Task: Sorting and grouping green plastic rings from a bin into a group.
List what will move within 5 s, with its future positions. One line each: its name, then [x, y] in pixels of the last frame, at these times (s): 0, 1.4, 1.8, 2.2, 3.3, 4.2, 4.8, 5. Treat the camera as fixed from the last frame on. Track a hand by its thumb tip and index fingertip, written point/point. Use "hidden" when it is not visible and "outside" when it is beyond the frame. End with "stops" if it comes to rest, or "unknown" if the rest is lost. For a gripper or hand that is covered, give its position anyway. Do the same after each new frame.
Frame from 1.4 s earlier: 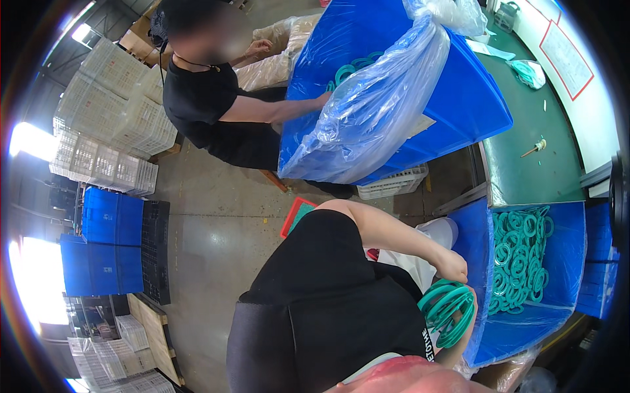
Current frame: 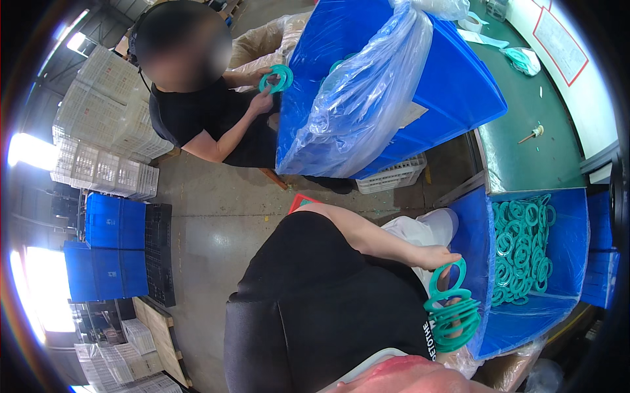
bunch of green plastic rings: [453, 322] [466, 320] [474, 327] [463, 331] [462, 331] [448, 364] [420, 368] [430, 359]
green plastic ring: [448, 278] [458, 267] [458, 284] [454, 285] [461, 292] [463, 291] outside hidden
left hand: [461, 256]/[442, 277] [444, 281]/[453, 282] [459, 273]/[450, 284] [450, 276]/[441, 278] [440, 273]/[442, 280] [461, 275]/[456, 277] [475, 359]/[470, 359] [458, 330]/[452, 333]
right hand: [465, 317]/[462, 312] [462, 281]/[465, 290] [479, 302]/[477, 304] [475, 308]/[474, 301] [476, 260]/[480, 254] [459, 354]/[461, 352] [433, 365]/[439, 357] [442, 356]/[447, 347]

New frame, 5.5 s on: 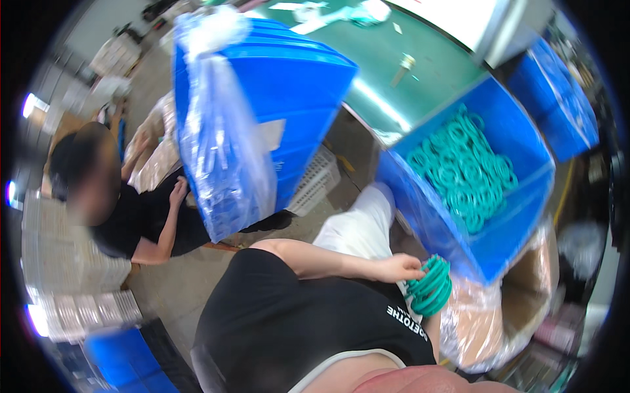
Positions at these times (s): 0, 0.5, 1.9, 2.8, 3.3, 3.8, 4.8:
bunch of green plastic rings: [430, 286] [434, 275] [430, 294] [461, 303] [443, 294] [443, 285] [452, 299]
green plastic ring: hidden hidden [414, 263] [465, 263] hidden hidden hidden
green plastic ring: hidden hidden hidden hidden hidden [430, 271] [427, 255]
left hand: [422, 277]/[418, 276] [428, 262]/[421, 269] [408, 236]/[414, 240] [413, 222]/[413, 235] [427, 267]/[434, 263] [426, 267]/[445, 249] [422, 238]/[414, 241]
right hand: [434, 237]/[428, 231] [384, 190]/[376, 189] [421, 275]/[428, 268] [462, 285]/[463, 281] [436, 279]/[436, 276] [426, 272]/[425, 267] [449, 275]/[455, 271]

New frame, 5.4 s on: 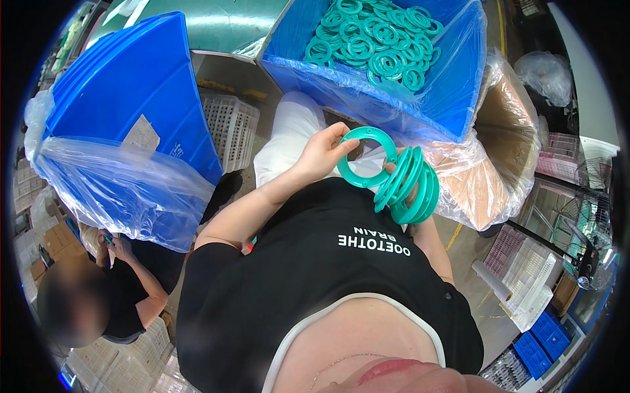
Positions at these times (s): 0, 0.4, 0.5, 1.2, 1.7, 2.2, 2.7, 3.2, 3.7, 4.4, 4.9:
bunch of green plastic rings: [409, 186] [484, 185] [480, 181] [423, 180] [430, 182] [419, 181] [405, 194] [471, 184] [414, 178] [420, 186] [419, 184]
green plastic ring: [366, 157] [490, 132] [511, 130] hidden hidden hidden hidden hidden hidden hidden hidden
green plastic ring: hidden hidden hidden [387, 156] [368, 162] [384, 150] [377, 144] [507, 148] hidden hidden hidden
left hand: [357, 143]/[352, 146] [346, 118]/[352, 133] [357, 130]/[363, 141] [376, 154]/[380, 156] [364, 139]/[356, 150] [363, 148]/[373, 159] [353, 140]/[345, 140] [360, 136]/[360, 149] [383, 154]/[389, 154] [369, 140]/[364, 146] [363, 144]/[352, 143]
right hand: [389, 165]/[393, 156] [478, 160]/[472, 154] [481, 159]/[474, 154] [409, 156]/[400, 146] [413, 163]/[403, 153] [401, 161]/[401, 160] [393, 167]/[397, 163] [473, 161]/[468, 160] [399, 157]/[394, 159] [404, 165]/[400, 160] [401, 165]/[395, 163]

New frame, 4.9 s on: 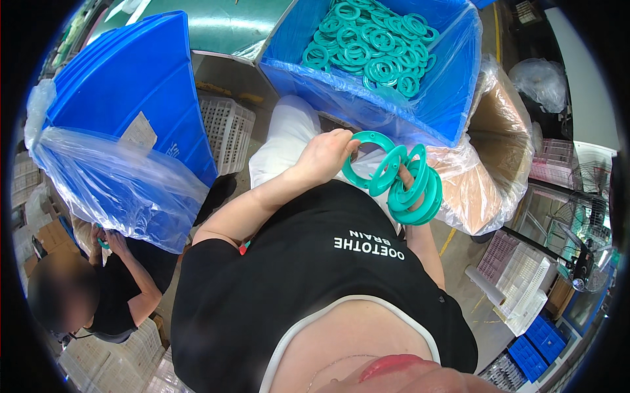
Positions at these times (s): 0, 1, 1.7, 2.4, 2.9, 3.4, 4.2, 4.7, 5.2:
bunch of green plastic rings: [412, 187] [455, 179] [420, 186] [409, 190] [446, 181] [401, 186] [410, 194] [472, 187] [406, 183]
green plastic ring: [368, 159] [485, 122] hidden hidden hidden hidden hidden hidden hidden
green plastic ring: hidden hidden [371, 141] [368, 156] [491, 134] hidden hidden hidden hidden
green plastic ring: hidden hidden hidden hidden hidden [388, 174] [376, 149] [481, 137] hidden
left hand: [358, 147]/[347, 146] [366, 147]/[372, 155] [360, 148]/[356, 147] [355, 141]/[347, 143] [357, 138]/[360, 147] [376, 153]/[376, 153] [363, 144]/[360, 147] [346, 120]/[351, 133] [372, 149]/[377, 156]
right hand: [395, 167]/[389, 166] [450, 158]/[440, 148] [404, 163]/[394, 157] [388, 167]/[388, 169] [444, 159]/[431, 152] [378, 164]/[368, 168] [391, 163]/[391, 169] [471, 159]/[462, 144] [398, 155]/[394, 150]

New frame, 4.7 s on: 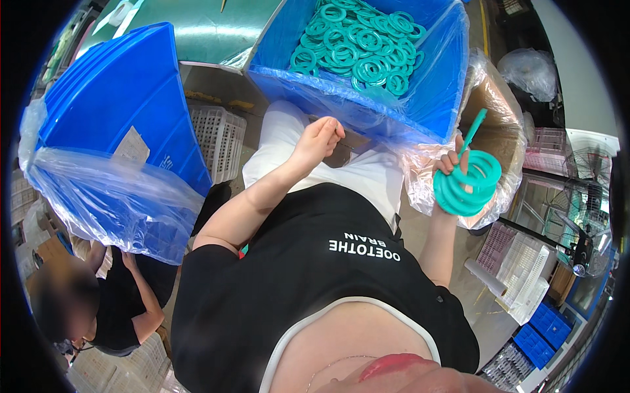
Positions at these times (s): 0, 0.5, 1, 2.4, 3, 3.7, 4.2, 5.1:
bunch of green plastic rings: [466, 183] [400, 183] [390, 189] [451, 186] [399, 185] [408, 186] [404, 195] [404, 188]
green plastic ring: hidden [383, 162] [370, 154] [434, 141] hidden hidden hidden hidden
green plastic ring: hidden hidden hidden hidden [382, 164] [377, 146] [360, 168] [463, 112]
green plastic ring: hidden hidden hidden hidden hidden [387, 158] [379, 178] [372, 162]
left hand: [336, 124]/[342, 136] [363, 151]/[369, 157] [360, 146]/[361, 157] [331, 113]/[340, 127] [372, 158]/[375, 163] [360, 159]/[368, 158] [356, 153]/[352, 155] [372, 162]/[376, 154]
right hand: [463, 154]/[453, 140] [390, 155]/[386, 150] [393, 156]/[401, 138] [441, 164]/[432, 156] [390, 154]/[390, 146] [397, 155]/[394, 155] [386, 168]/[385, 168] [382, 170]/[367, 163]

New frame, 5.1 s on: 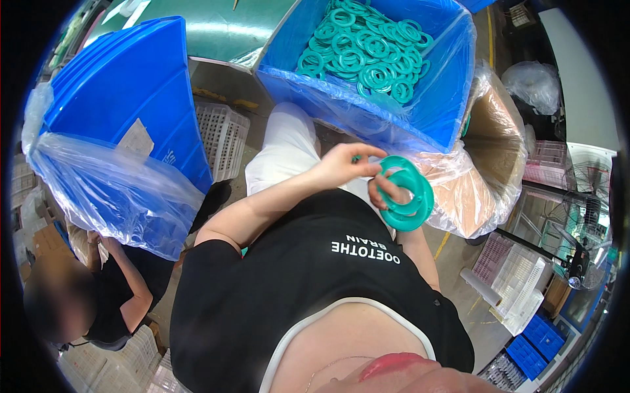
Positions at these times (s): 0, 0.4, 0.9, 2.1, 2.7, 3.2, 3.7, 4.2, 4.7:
bunch of green plastic rings: [406, 195] [410, 198] [398, 200] [389, 189] [409, 195] [403, 198] [432, 204] [408, 193] [405, 194]
green plastic ring: [376, 168] [373, 161] [364, 161] hidden hidden hidden hidden hidden hidden
green plastic ring: hidden hidden hidden [382, 187] [367, 167] [375, 148] [442, 142] hidden hidden
left hand: [375, 168]/[380, 160] [360, 154]/[355, 158] [357, 150]/[356, 157] [376, 181]/[375, 185] [361, 147]/[362, 157] [355, 146]/[361, 156] [339, 131]/[342, 142] [368, 168]/[373, 175] [375, 167]/[380, 179]
right hand: [384, 176]/[370, 168] [395, 164]/[383, 166] [379, 167]/[377, 176] [376, 164]/[381, 163] [392, 160]/[382, 163] [388, 162]/[381, 165] [437, 165]/[428, 164] [404, 152]/[389, 151] [419, 153]/[399, 154]

